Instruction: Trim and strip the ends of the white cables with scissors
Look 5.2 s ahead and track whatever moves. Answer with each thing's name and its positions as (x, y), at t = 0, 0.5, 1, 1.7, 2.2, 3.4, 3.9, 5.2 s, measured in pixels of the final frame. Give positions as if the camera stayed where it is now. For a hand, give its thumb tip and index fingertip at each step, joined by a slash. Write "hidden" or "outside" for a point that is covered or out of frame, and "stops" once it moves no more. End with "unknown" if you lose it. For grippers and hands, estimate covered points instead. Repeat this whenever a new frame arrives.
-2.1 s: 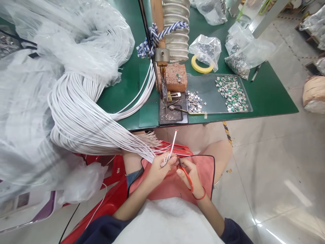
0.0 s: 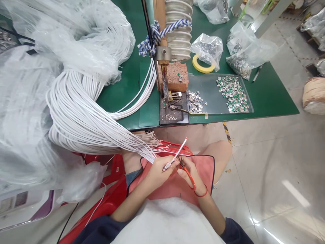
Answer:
red-handled scissors: (186, 171) (187, 173) (188, 172) (196, 165) (184, 174) (203, 173) (196, 175) (187, 174)
left hand: (178, 162)/(177, 170) (178, 164)/(173, 173) (179, 164)/(173, 173) (169, 151)/(173, 161) (169, 157)/(169, 164) (186, 172)/(180, 183) (182, 168)/(180, 172) (175, 163)/(181, 163)
right hand: (178, 171)/(176, 167) (179, 172)/(177, 168) (178, 171)/(179, 171) (188, 159)/(188, 160) (174, 170)/(175, 168) (193, 166)/(192, 171) (186, 169)/(188, 175) (179, 172)/(177, 171)

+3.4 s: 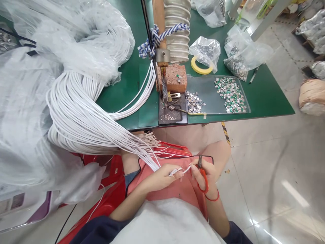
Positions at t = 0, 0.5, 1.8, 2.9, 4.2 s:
red-handled scissors: (202, 173) (195, 174) (186, 173) (192, 170) (187, 170)
bunch of white cables: (149, 159) (146, 155) (145, 153) (145, 156) (144, 157)
left hand: (185, 172)/(179, 183) (181, 168)/(179, 172) (174, 163)/(180, 163) (179, 163)/(178, 171) (176, 157)/(173, 165)
right hand: (192, 166)/(191, 170) (185, 169)/(187, 175) (178, 171)/(177, 171) (182, 166)/(184, 172) (178, 165)/(176, 165)

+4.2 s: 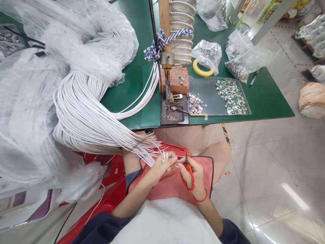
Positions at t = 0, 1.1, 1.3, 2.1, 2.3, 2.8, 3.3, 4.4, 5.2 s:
red-handled scissors: (188, 169) (193, 170) (194, 169) (194, 167) (193, 168) (194, 166) (187, 171) (185, 170) (191, 168)
left hand: (177, 157)/(174, 165) (184, 170)/(179, 176) (182, 165)/(179, 171) (181, 166)/(182, 170) (181, 165)/(181, 168) (178, 159)/(178, 160) (176, 159)/(176, 163) (175, 161)/(176, 166) (176, 159)/(177, 163)
right hand: (179, 165)/(177, 164) (185, 165)/(185, 169) (186, 163)/(186, 167) (184, 164)/(186, 167) (184, 164)/(184, 164) (197, 165)/(186, 160) (181, 170)/(179, 166) (177, 170)/(179, 168) (182, 164)/(184, 168)

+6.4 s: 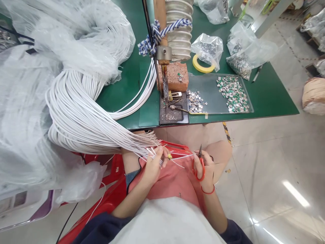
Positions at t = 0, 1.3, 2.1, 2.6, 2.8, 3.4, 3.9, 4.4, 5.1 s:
red-handled scissors: (200, 163) (173, 175) (174, 174) (176, 175) (178, 174) (193, 175) (197, 175) (195, 173) (193, 170)
bunch of white cables: (143, 151) (146, 153) (145, 154) (146, 155) (146, 155) (147, 160) (145, 157) stops
left hand: (163, 146)/(166, 157) (165, 148)/(171, 158) (166, 148)/(172, 156) (169, 150)/(175, 159) (167, 149)/(173, 157) (190, 171)/(186, 176) (180, 166)/(179, 170) (179, 165)/(178, 168) (178, 161)/(176, 165)
right hand: (194, 156)/(194, 154) (166, 170)/(165, 168) (168, 169)/(167, 169) (169, 169)/(169, 168) (170, 168)/(170, 166) (183, 169)/(179, 164) (187, 168)/(188, 173) (184, 170)/(185, 169) (184, 167)/(182, 163)

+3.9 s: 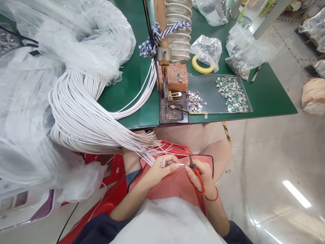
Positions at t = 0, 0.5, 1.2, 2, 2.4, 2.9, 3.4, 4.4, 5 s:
red-handled scissors: (197, 174) (195, 172) (193, 169) (190, 168) (187, 171) (186, 171) (186, 170) (186, 171) (190, 168)
left hand: (180, 165)/(179, 169) (179, 164)/(178, 168) (178, 160)/(176, 165) (174, 158)/(174, 159) (174, 158)/(174, 159) (175, 160)/(173, 163) (175, 160)/(175, 163) (175, 161)/(174, 164) (177, 159)/(177, 165)
right hand: (187, 167)/(187, 172) (184, 169)/(185, 168) (184, 166)/(182, 163) (181, 163)/(183, 160) (178, 165)/(178, 165) (177, 166)/(178, 167) (176, 166)/(177, 165) (175, 167)/(179, 168) (181, 162)/(181, 164)

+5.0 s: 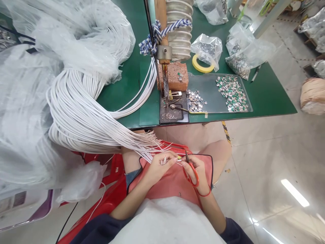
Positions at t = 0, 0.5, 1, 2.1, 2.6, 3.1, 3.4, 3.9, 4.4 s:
red-handled scissors: (190, 168) (196, 163) (172, 175) (177, 170) (179, 171) (184, 169) (192, 166) (192, 168) (191, 169)
bunch of white cables: (144, 154) (140, 148) (145, 150) (147, 154) (147, 155) (147, 154) (145, 152) (145, 155) (146, 156)
left hand: (178, 158)/(177, 164) (160, 143)/(162, 153) (161, 145)/(163, 153) (171, 149)/(179, 150) (173, 151)/(181, 153) (170, 149)/(178, 154) (164, 147)/(172, 153) (178, 156)/(180, 159) (181, 164)/(181, 166)
right hand: (181, 161)/(182, 164) (191, 155)/(191, 158) (165, 170)/(164, 166) (171, 165)/(167, 163) (172, 165)/(171, 167) (179, 163)/(176, 166) (186, 159)/(185, 164) (186, 161)/(185, 165) (184, 163)/(184, 167)

